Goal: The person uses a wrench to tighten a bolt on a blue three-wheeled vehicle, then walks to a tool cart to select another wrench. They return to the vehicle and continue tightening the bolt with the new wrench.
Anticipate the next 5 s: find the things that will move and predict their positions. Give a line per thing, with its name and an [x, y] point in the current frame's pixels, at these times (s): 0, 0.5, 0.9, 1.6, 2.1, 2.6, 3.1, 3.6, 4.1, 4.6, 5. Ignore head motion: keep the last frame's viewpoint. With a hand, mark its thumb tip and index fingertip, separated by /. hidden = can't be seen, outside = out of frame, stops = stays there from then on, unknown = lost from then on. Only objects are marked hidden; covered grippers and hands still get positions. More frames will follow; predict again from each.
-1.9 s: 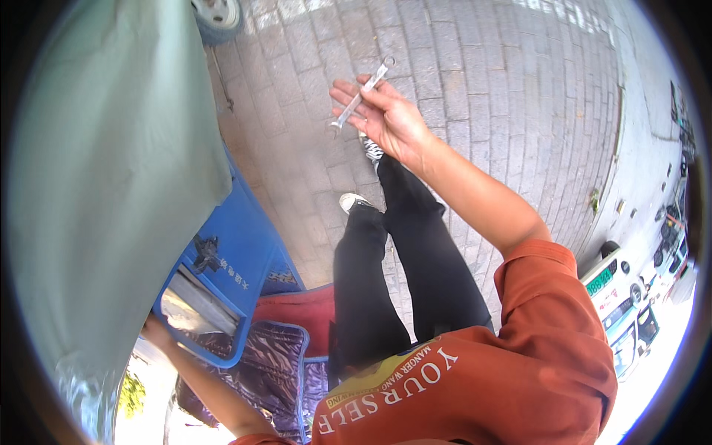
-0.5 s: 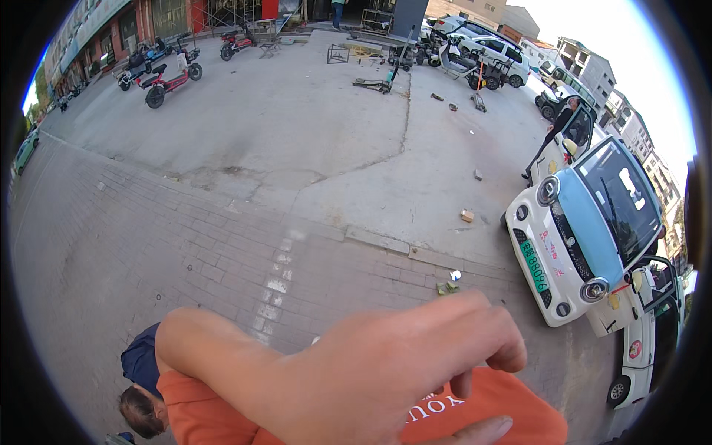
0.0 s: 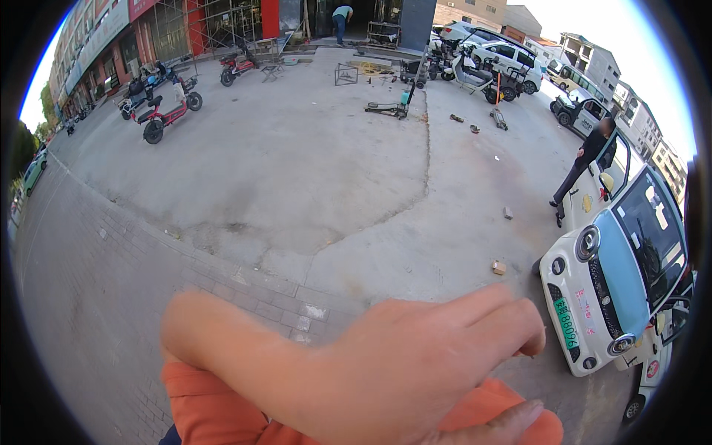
silver combination wrench: hidden [375, 187] [346, 138] [319, 94] [355, 107] [323, 55] [334, 58] [324, 37] [337, 46] [341, 33] [351, 38]
left hand: [512, 416]/[533, 344] [325, 116]/[333, 98] [313, 40]/[320, 42] [283, 86]/[284, 90] [310, 57]/[311, 59] [302, 57]/[303, 58] [314, 45]/[315, 47] [309, 47]/[309, 50] [327, 36]/[327, 37] [330, 37]/[331, 38] [343, 33]/[343, 34]
right hand: [452, 358]/[451, 357] [375, 184]/[375, 182] [409, 213]/[412, 219] [317, 94]/[317, 94] [355, 105]/[355, 107] [324, 53]/[323, 54] [335, 57]/[336, 58] [324, 36]/[324, 37] [339, 45]/[339, 46] [342, 33]/[342, 33] [353, 38]/[353, 38]

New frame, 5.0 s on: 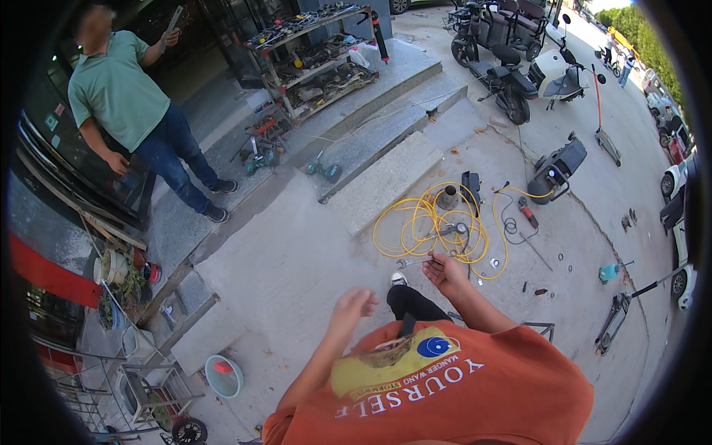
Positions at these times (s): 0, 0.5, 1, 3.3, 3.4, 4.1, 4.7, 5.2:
silver combination wrench: [421, 260] [371, 140] [349, 92] [286, 43] [285, 44] [282, 44] [295, 34] [316, 35]
left hand: [366, 292]/[373, 295] [353, 148]/[358, 152] [336, 80]/[344, 88] [285, 41]/[291, 44] [284, 42]/[289, 45] [280, 42]/[285, 45] [296, 33]/[299, 36] [312, 35]/[315, 36]
right hand: [435, 254]/[428, 254] [371, 135]/[365, 139] [370, 95]/[367, 101] [335, 31]/[336, 34] [334, 27]/[336, 30] [331, 29]/[332, 28] [344, 12]/[344, 14] [357, 11]/[359, 16]

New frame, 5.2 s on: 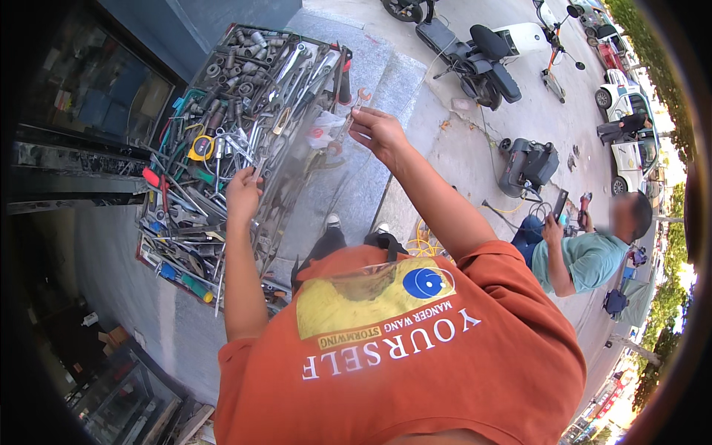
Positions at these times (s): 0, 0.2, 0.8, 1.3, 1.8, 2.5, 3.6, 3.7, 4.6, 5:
tarnished open-end wrench: [353, 115] [363, 126] [409, 201] [424, 231] [446, 236] [498, 139] [471, 217] [471, 215] [466, 224] [465, 243]
left hand: [252, 180]/[253, 170] [245, 179]/[245, 169] [266, 173]/[262, 165] [312, 173]/[311, 167] [350, 158]/[350, 154] [436, 147]/[433, 143] [427, 128]/[423, 126] [426, 131]/[422, 129] [460, 162]/[457, 158] [469, 174]/[465, 169]
right hand: [355, 111]/[353, 111] [368, 120]/[366, 120] [411, 193]/[403, 193] [425, 221]/[418, 221] [447, 227]/[445, 227] [500, 134]/[499, 135] [471, 211]/[471, 212] [472, 211]/[472, 212] [476, 216]/[466, 213] [470, 233]/[469, 234]

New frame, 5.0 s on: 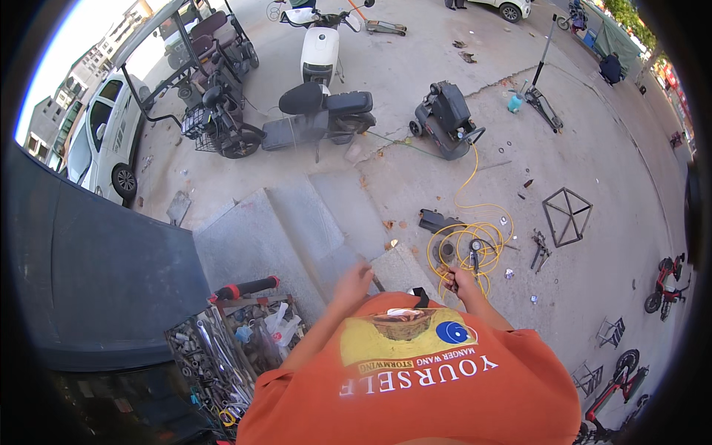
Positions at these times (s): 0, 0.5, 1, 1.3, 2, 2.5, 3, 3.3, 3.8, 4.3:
tarnished open-end wrench: [452, 278] [481, 306] [493, 311] [495, 296] [487, 284] [463, 241] [405, 215] [403, 212] [416, 219] [417, 213]
left hand: [372, 272]/[368, 268] [416, 270]/[412, 266] [441, 240]/[437, 237] [412, 226]/[410, 224] [401, 210]/[399, 211] [404, 212]/[402, 213] [397, 222]/[393, 222] [388, 232]/[384, 231] [396, 224]/[392, 223] [392, 224]/[389, 224]
right hand: [447, 267]/[447, 269] [481, 296]/[481, 300] [493, 306]/[492, 308] [496, 289]/[496, 295] [487, 275]/[488, 278] [464, 226]/[457, 232] [403, 212]/[396, 216] [402, 214]/[396, 219] [414, 216]/[409, 221] [415, 201]/[405, 204]

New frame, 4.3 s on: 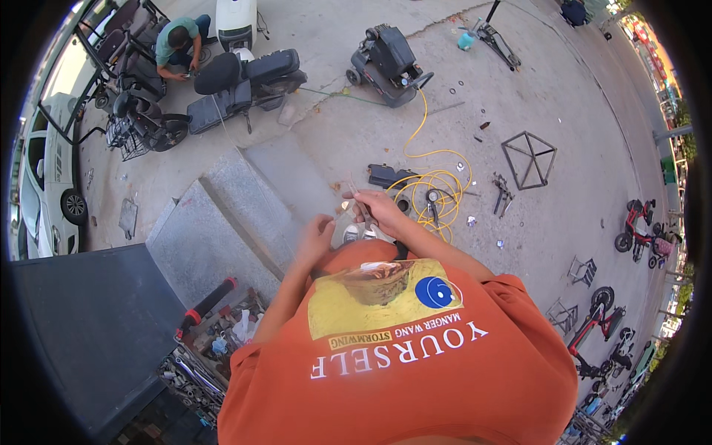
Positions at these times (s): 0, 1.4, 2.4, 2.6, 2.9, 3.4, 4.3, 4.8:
tarnished open-end wrench: [360, 208] [443, 92] [521, 124] [507, 126] [492, 132] [486, 133] [554, 65] [583, 71]
brown squeeze bottle with nozzle: [484, 125] [484, 125] [484, 125] [484, 125] [484, 125] [484, 128] [546, 63] [566, 63]
small dark metal socket: [477, 138] [477, 138] [477, 138] [477, 138] [477, 138] hidden hidden [580, 66]
left hand: [333, 222]/[330, 219] [370, 62]/[369, 65] [502, 73]/[499, 73] [496, 86]/[493, 87] [488, 95]/[487, 97] [482, 95]/[481, 95] [539, 68]/[544, 62] [569, 64]/[564, 61]
right hand: [356, 195]/[345, 197] [444, 89]/[441, 86] [517, 120]/[515, 125] [504, 124]/[503, 127] [488, 128]/[489, 132] [484, 131]/[484, 135] [551, 63]/[551, 64] [583, 68]/[579, 66]

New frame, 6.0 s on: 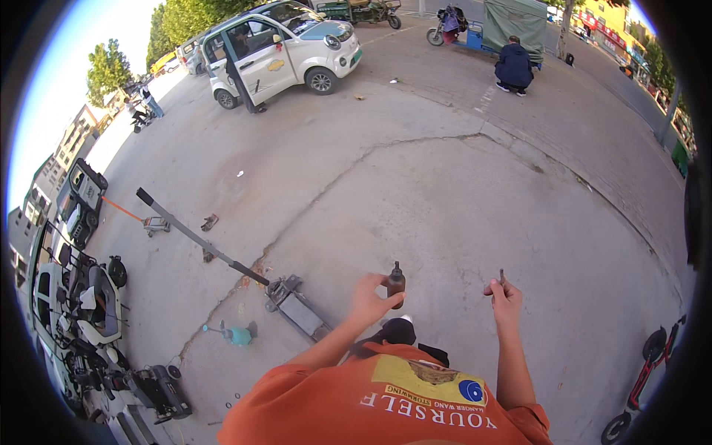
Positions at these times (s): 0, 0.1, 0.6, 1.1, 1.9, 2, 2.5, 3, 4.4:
tarnished open-end wrench: [503, 283] [507, 249] [534, 196] [473, 81] [491, 74] [478, 57] [476, 50] [480, 35] hidden
brown squeeze bottle with nozzle: [396, 286] [407, 259] [460, 137] [421, 100] [441, 49] [436, 49] [444, 33] [451, 23] [472, 20]
small dark metal socket: [488, 290] [493, 255] [525, 197] [468, 78] [488, 71] [475, 54] hidden hidden hidden
left hand: [403, 295]/[391, 283] [411, 268]/[399, 260] [465, 141]/[454, 137] [427, 101]/[416, 103] [445, 51]/[439, 50] [439, 51]/[433, 50] [446, 34]/[442, 34] [452, 23]/[450, 24] [472, 21]/[472, 22]
right hand: [495, 282]/[488, 292] [496, 247]/[489, 260] [529, 193]/[525, 205] [469, 80]/[469, 86] [489, 72]/[489, 76] [476, 56]/[477, 59] [473, 49]/[474, 52] [477, 34]/[478, 37] [471, 22]/[475, 21]

